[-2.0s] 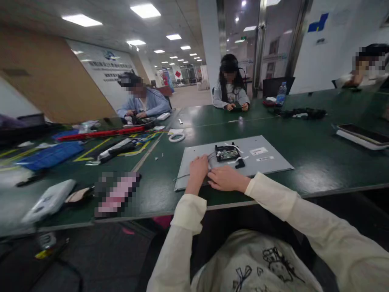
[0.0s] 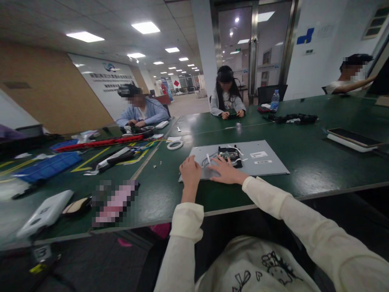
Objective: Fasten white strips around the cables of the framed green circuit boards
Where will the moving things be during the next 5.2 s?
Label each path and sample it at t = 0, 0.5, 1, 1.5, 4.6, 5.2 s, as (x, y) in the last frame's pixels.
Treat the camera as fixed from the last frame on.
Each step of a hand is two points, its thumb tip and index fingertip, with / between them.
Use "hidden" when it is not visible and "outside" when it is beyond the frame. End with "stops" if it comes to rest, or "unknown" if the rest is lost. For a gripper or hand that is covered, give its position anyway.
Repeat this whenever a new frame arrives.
gray flat panel: (236, 161) (262, 153) (283, 152) (300, 151) (304, 148) (304, 148)
black-framed green circuit board with cables: (229, 155) (229, 155) (229, 155) (229, 155) hidden (290, 123)
white strip: (208, 159) (208, 159) (208, 159) (208, 159) (208, 159) (273, 113)
left hand: (195, 164)/(195, 156) (196, 164)/(197, 158) (197, 165)/(197, 159) (197, 165)/(197, 160) (200, 166)/(203, 165) (201, 166)/(204, 166)
right hand: (211, 180)/(208, 169) (230, 154)/(234, 148) (247, 145)/(252, 139) (259, 140)/(265, 137) unknown

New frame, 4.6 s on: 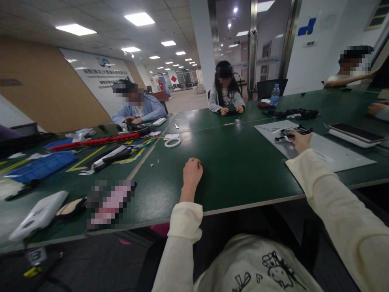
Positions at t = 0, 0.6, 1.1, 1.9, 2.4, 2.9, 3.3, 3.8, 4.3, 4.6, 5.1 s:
black-framed green circuit board with cables: hidden (295, 119) (266, 125) (222, 151) (223, 152) (223, 153) (224, 152) (224, 149) (223, 150) (223, 157) (223, 157)
white strip: (277, 132) (273, 108) (244, 124) (203, 165) (201, 165) (201, 164) (204, 167) hidden hidden hidden (200, 165)
left hand: (198, 165)/(201, 163) (199, 165)/(202, 164) (198, 162)/(199, 157) (196, 151)/(205, 158) (200, 156)/(204, 158) (199, 155)/(202, 157) (198, 154)/(198, 154) (214, 146)/(212, 146) (215, 148)/(208, 144) (215, 154)/(210, 151) (231, 148)/(230, 155)

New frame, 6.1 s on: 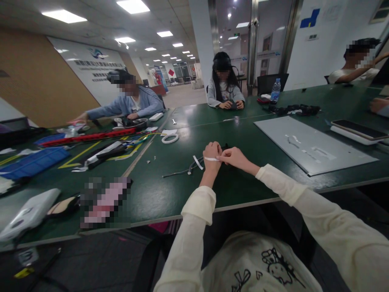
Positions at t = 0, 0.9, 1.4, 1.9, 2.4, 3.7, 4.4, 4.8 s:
gray flat panel: (308, 142) (308, 142) (308, 142) (308, 142) (308, 142) (294, 141) (266, 148) (267, 147)
black-framed green circuit board with cables: (223, 155) (224, 155) (224, 156) (224, 155) (224, 155) (219, 142) (217, 141) (216, 140)
white strip: (213, 159) (218, 161) (218, 161) (209, 161) (219, 163) (206, 158) (200, 163) (197, 163)
white strip: (291, 141) (288, 142) (267, 125) (209, 166) (213, 170) (203, 163) (205, 165) (207, 165)
left hand: (219, 147)/(220, 148) (224, 153)/(225, 153) (224, 153)/(225, 154) (224, 153)/(226, 155) (228, 156)/(227, 154) (222, 148)/(219, 144) (220, 147)/(217, 141) (218, 146)/(216, 140)
right hand: (218, 158)/(224, 163) (287, 132)/(287, 132) (271, 126)/(267, 124) (212, 167)/(208, 165) (232, 149)/(231, 139) (254, 144)/(257, 138) (230, 159)/(225, 151) (209, 172)/(204, 169)

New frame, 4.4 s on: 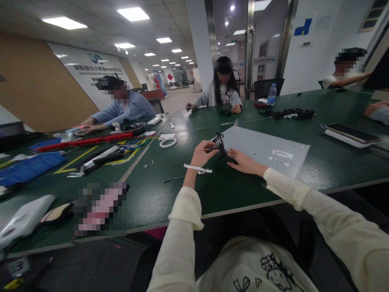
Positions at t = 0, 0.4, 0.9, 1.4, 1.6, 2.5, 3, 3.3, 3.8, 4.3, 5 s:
gray flat panel: (263, 152) (263, 151) (263, 151) (263, 151) (263, 151) (263, 151) (263, 151) (263, 151) (263, 151) (262, 151) (242, 159)
black-framed green circuit board with cables: (215, 146) (214, 145) (212, 142) (216, 136) (223, 134) (250, 148) stops
white strip: (201, 172) (200, 172) (199, 171) (200, 169) (200, 171) (196, 167) (196, 167) (197, 168) (195, 167) (196, 165) (187, 150)
white strip: (198, 168) (195, 167) (193, 166) (197, 162) (203, 158) (227, 159) (178, 168) (182, 170) (182, 177) stops
white strip: (202, 170) (204, 171) (215, 166) (255, 129) (259, 134) (269, 138) (275, 139) (273, 137) (273, 137) (271, 138) (250, 143)
left hand: (218, 151)/(215, 146) (216, 150)/(214, 145) (213, 147)/(211, 142) (219, 142)/(216, 135) (227, 141)/(225, 134) (242, 147)/(245, 144) (193, 159)/(189, 159) (194, 163)/(191, 163) (198, 164)/(195, 160) (199, 163)/(202, 163) (192, 154)/(194, 152)
right hand: (228, 163)/(223, 155) (207, 176)/(202, 173) (215, 166)/(213, 168) (249, 135)/(247, 136) (255, 134)/(253, 135) (263, 144)/(264, 139) (267, 146)/(268, 143) (266, 146)/(267, 144) (266, 146)/(267, 144) (265, 147)/(266, 145) (249, 154)/(247, 147)

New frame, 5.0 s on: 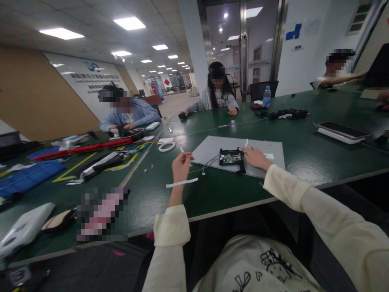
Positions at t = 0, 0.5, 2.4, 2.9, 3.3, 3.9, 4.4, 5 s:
gray flat panel: (238, 159) (217, 175) (219, 170) stops
black-framed green circuit board with cables: (231, 159) (218, 179) (217, 162) stops
white strip: (186, 153) hidden (200, 150) (199, 149) (198, 147) (197, 145) (196, 149) (199, 152)
white strip: (182, 182) (187, 192) (193, 176) (194, 175) (195, 175) (196, 174) (195, 175) (192, 178)
white strip: (246, 144) (227, 156) (228, 148) (233, 147) (233, 149) (226, 150) stops
left hand: (190, 156)/(193, 155) (210, 175)/(205, 171) (215, 169)/(210, 152) unknown
right hand: (246, 154)/(244, 148) (230, 168)/(224, 161) (226, 167)/(224, 145) (231, 154)/(229, 144) (231, 157)/(228, 147) (227, 171)/(221, 146) stops

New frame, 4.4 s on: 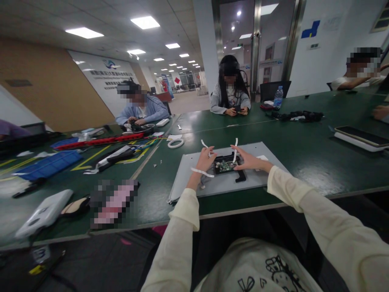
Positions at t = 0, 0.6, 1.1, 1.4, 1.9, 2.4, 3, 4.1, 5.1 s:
white strip: (205, 146) (208, 150) (209, 149) (217, 142) (219, 142) (223, 142) (227, 143) stops
white strip: (202, 172) (200, 175) (200, 174) (205, 169) (216, 164) (214, 167) stops
white strip: (235, 149) (235, 150) (237, 147) (240, 138) (233, 144) (238, 138) (237, 146) (236, 149) (237, 152)
left hand: (216, 153)/(215, 147) (223, 170)/(219, 149) (224, 169)/(218, 147) (223, 146)/(222, 136) (225, 140)/(227, 142) (231, 148)/(228, 137) (232, 146)/(233, 139) (230, 147)/(233, 139) (224, 142)/(220, 134)
right hand: (235, 170)/(231, 145) (235, 170)/(231, 145) (235, 165)/(232, 143) (239, 144)/(236, 140) (237, 152)/(232, 140) (240, 151)/(234, 143) (241, 144)/(235, 147) (237, 151)/(237, 153) (237, 151)/(236, 153)

